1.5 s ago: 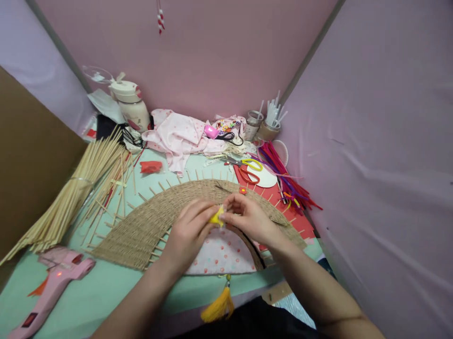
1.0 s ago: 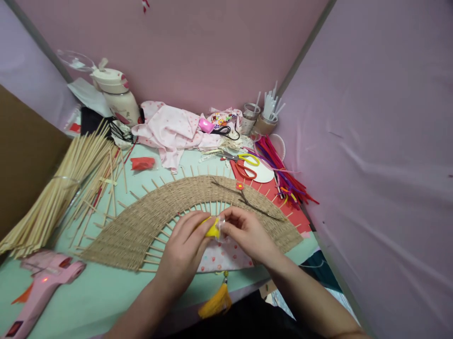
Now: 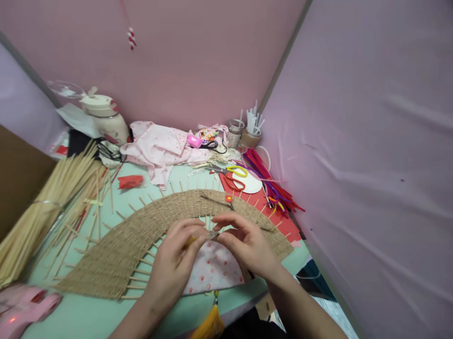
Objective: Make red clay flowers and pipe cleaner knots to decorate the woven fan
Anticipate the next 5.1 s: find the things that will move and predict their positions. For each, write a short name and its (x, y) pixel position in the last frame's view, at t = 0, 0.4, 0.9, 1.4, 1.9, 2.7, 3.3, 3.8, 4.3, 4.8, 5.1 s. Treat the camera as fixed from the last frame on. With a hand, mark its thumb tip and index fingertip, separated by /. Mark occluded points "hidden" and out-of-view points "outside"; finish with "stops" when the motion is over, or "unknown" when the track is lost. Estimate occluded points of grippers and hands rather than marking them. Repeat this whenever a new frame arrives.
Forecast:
yellow clay packet: (200, 237) (194, 251) (186, 260) (181, 255) (178, 255) (182, 248) (180, 245) (190, 236) (205, 251) (237, 225) (238, 218)
left hand: (201, 234)/(207, 234) (190, 236)/(202, 228) (207, 259)/(209, 234) (198, 257)/(204, 241) (196, 248)/(197, 242) (189, 239)/(191, 240) (186, 240)/(190, 244) (186, 233)/(190, 239) (203, 234)/(204, 244) (234, 205)/(234, 209) (232, 204)/(238, 207)
right hand: (218, 234)/(214, 220) (206, 236)/(202, 231) (206, 253)/(198, 252) (209, 253)/(200, 234) (201, 238)/(199, 244) (200, 235)/(195, 237) (195, 240)/(192, 242) (203, 230)/(200, 238) (219, 235)/(209, 238) (246, 207)/(239, 210) (246, 205)/(240, 210)

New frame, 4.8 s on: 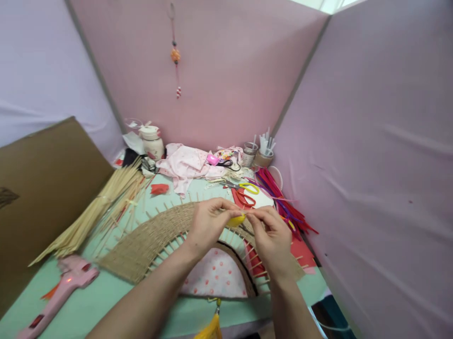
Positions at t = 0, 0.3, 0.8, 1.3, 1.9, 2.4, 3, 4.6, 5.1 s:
yellow clay packet: (237, 219) (235, 221) (225, 213) (163, 168) (162, 172) stops
red clay packet: (160, 189) (160, 189) (160, 189) (160, 189) (168, 180) (222, 218) (227, 228) (144, 189) (144, 189)
left hand: (239, 210)/(239, 213) (238, 210)/(243, 213) (224, 200)/(226, 201) (158, 158)/(158, 160) (171, 185)/(174, 179) (220, 219)/(226, 206) (227, 220)/(235, 224) (212, 182)/(205, 177) unknown
right hand: (249, 213)/(244, 216) (251, 213)/(245, 217) (237, 207)/(233, 211) (239, 213)/(237, 209) (230, 217)/(226, 217) (231, 213)/(229, 218) (235, 222)/(232, 224) (292, 190)/(286, 191) (267, 177)/(270, 175)

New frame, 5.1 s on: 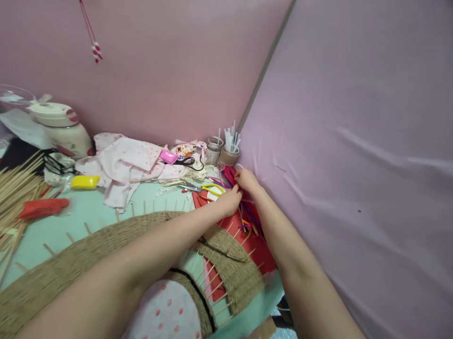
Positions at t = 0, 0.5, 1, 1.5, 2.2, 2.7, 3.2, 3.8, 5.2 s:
red pipe cleaner: hidden hidden hidden hidden (241, 188) (280, 109) (222, 273) (134, 338) (104, 338)
right hand: (232, 178)/(235, 175) (234, 177)/(237, 173) (231, 178)/(233, 175) (239, 178)/(242, 176) (234, 171)/(239, 173) (278, 116)/(272, 115) (202, 224)/(206, 225) (161, 249)/(160, 249) (170, 235)/(173, 231)

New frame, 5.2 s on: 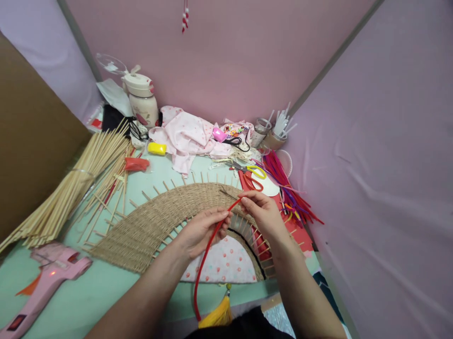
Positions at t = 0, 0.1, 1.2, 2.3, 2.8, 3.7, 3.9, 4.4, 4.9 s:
red pipe cleaner: (203, 257) (207, 260) (205, 260) (201, 271) (204, 274) (202, 273) (203, 273) (213, 275) (212, 275)
left hand: (230, 215)/(230, 216) (234, 223)/(236, 220) (223, 208)/(229, 211) (231, 220)/(231, 217) (232, 218)/(229, 217) (231, 218)/(228, 219) (232, 218)/(230, 220) (229, 214)/(227, 216) (233, 216)/(229, 217)
right hand: (241, 199)/(238, 197) (242, 201)/(239, 199) (241, 204)/(235, 203) (237, 218)/(229, 212) (235, 215)/(232, 217) (233, 215)/(233, 216) (234, 215)/(236, 216) (228, 216)/(232, 221) (228, 219)/(231, 224)

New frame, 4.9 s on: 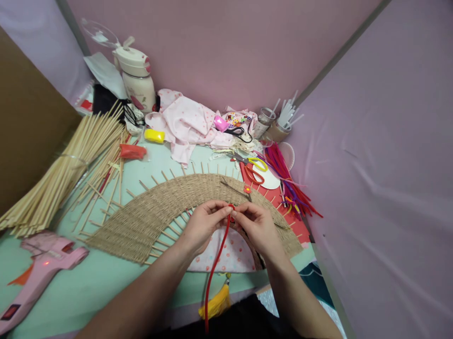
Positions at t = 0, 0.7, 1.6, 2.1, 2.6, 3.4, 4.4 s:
red pipe cleaner: (214, 266) (213, 268) (212, 268) (222, 271) (218, 272) (221, 273) (208, 268)
left hand: (235, 208)/(231, 209) (239, 213)/(235, 215) (238, 216)/(237, 219) (240, 215)/(238, 217) (240, 219)/(238, 217) (241, 222)/(228, 216) (239, 226)/(227, 220)
right hand: (230, 211)/(233, 216) (238, 205)/(238, 210) (237, 208)/(240, 214) (242, 206)/(234, 201) (238, 217)/(237, 213) (238, 219)/(235, 218) (241, 225)/(233, 222)

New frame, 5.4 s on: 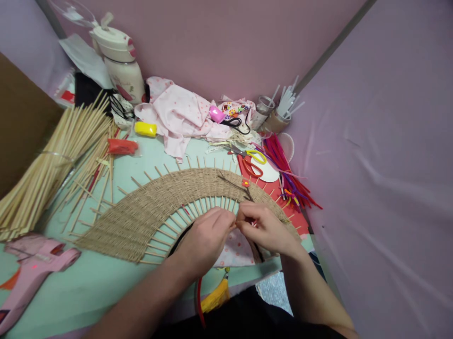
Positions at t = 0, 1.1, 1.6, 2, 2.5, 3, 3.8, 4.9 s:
red pipe cleaner: (199, 284) (210, 264) (225, 257) (237, 254) (241, 257) (242, 256) (239, 254) (244, 254)
left hand: (234, 225)/(234, 234) (226, 210)/(224, 212) (222, 202)/(221, 204) (220, 203)/(220, 203) (231, 214)/(229, 216) (233, 216)/(233, 218) (229, 211)/(229, 211) (225, 209)/(226, 212)
right hand: (240, 223)/(247, 231) (226, 209)/(231, 214) (226, 205)/(224, 203) (224, 207)/(224, 211) (228, 208)/(226, 207) (229, 208)/(228, 209) (230, 204)/(230, 204) (230, 210)/(231, 215)

